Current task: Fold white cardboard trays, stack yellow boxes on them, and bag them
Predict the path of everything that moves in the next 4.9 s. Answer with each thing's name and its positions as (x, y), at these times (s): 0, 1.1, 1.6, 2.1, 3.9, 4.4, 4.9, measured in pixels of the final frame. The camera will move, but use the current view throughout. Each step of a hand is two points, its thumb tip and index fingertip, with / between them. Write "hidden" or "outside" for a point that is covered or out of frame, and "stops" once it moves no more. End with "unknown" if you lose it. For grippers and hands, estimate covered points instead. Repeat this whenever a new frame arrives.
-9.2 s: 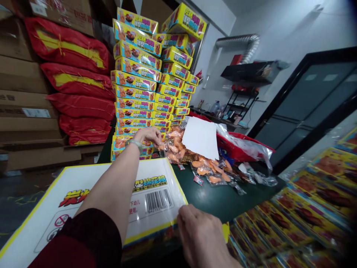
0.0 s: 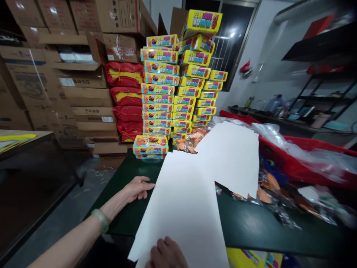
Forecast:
white cardboard tray blank with yellow edges: (181, 212) (147, 244) (138, 238) (150, 218) (150, 202) (152, 204) (155, 207)
spare white cardboard sheets: (231, 158) (231, 158) (231, 158) (231, 158) hidden (261, 123) (202, 144)
left hand: (157, 183)/(152, 180) (121, 200)/(121, 191) (124, 193)/(126, 181) (144, 193)/(131, 182) (136, 196)/(132, 184) unknown
right hand: (145, 255)/(155, 265) (182, 206)/(185, 209) (163, 209)/(162, 206) (196, 198)/(198, 184) unknown

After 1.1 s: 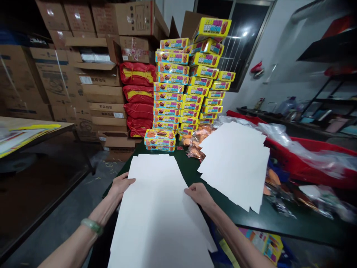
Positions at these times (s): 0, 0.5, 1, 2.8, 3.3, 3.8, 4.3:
white cardboard tray blank with yellow edges: (157, 212) (150, 206) (159, 196) (158, 184) (161, 186) (163, 187) (161, 199)
spare white cardboard sheets: (235, 165) (235, 165) (235, 165) hidden (262, 119) (207, 135) (207, 135)
left hand: (135, 180)/(134, 173) (137, 174)/(138, 165) (153, 177)/(142, 168) (146, 180)/(142, 170) unknown
right hand: (186, 188)/(189, 192) (170, 189)/(169, 188) (199, 184)/(201, 172) unknown

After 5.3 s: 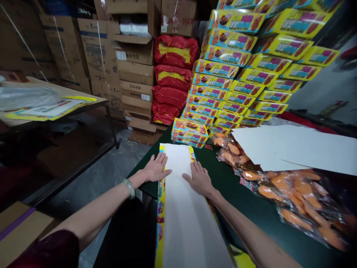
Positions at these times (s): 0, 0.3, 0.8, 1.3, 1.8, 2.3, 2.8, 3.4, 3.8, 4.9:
white cardboard tray blank with yellow edges: (181, 205) (178, 200) (177, 194) (173, 197) (172, 198) (173, 197) (176, 192) (174, 198) (172, 198) (170, 199)
left hand: (171, 170)/(168, 157) (170, 153)/(167, 155) (159, 152)/(163, 144) (161, 147)/(162, 142) (159, 151)/(161, 150) (164, 146)/(162, 150) (164, 146)/(164, 141) (168, 150)/(162, 150) (162, 152)/(164, 154) (170, 146)/(171, 147)
right hand: (185, 173)/(191, 163) (191, 153)/(193, 153) (196, 154)/(195, 150) (197, 158)/(194, 158) (190, 159)/(188, 162) (193, 155)/(194, 157) (196, 153)/(198, 151) (191, 153)/(194, 156) (188, 157)/(185, 157) (184, 149)/(183, 149)

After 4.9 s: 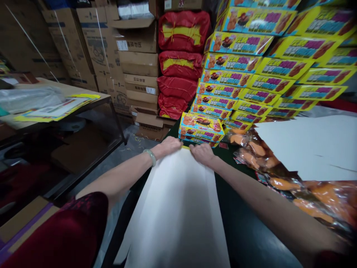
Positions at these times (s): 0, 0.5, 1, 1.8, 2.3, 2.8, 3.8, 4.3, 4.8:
white cardboard tray blank with yellow edges: (178, 205) (180, 209) (180, 209) (185, 199) (186, 196) (188, 190) (191, 177) stops
left hand: (177, 147)/(179, 148) (153, 164)/(153, 150) (137, 180)/(142, 167) (147, 232)/(146, 229) (151, 228)/(153, 225) (155, 225)/(158, 223) (160, 203)/(155, 219) (169, 229)/(168, 218) (170, 233)/(165, 229)
right hand: (194, 151)/(193, 150) (226, 192)/(226, 178) unknown

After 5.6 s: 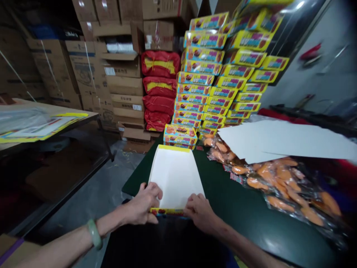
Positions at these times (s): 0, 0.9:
right hand: (186, 208)/(188, 217) (193, 131)/(191, 137)

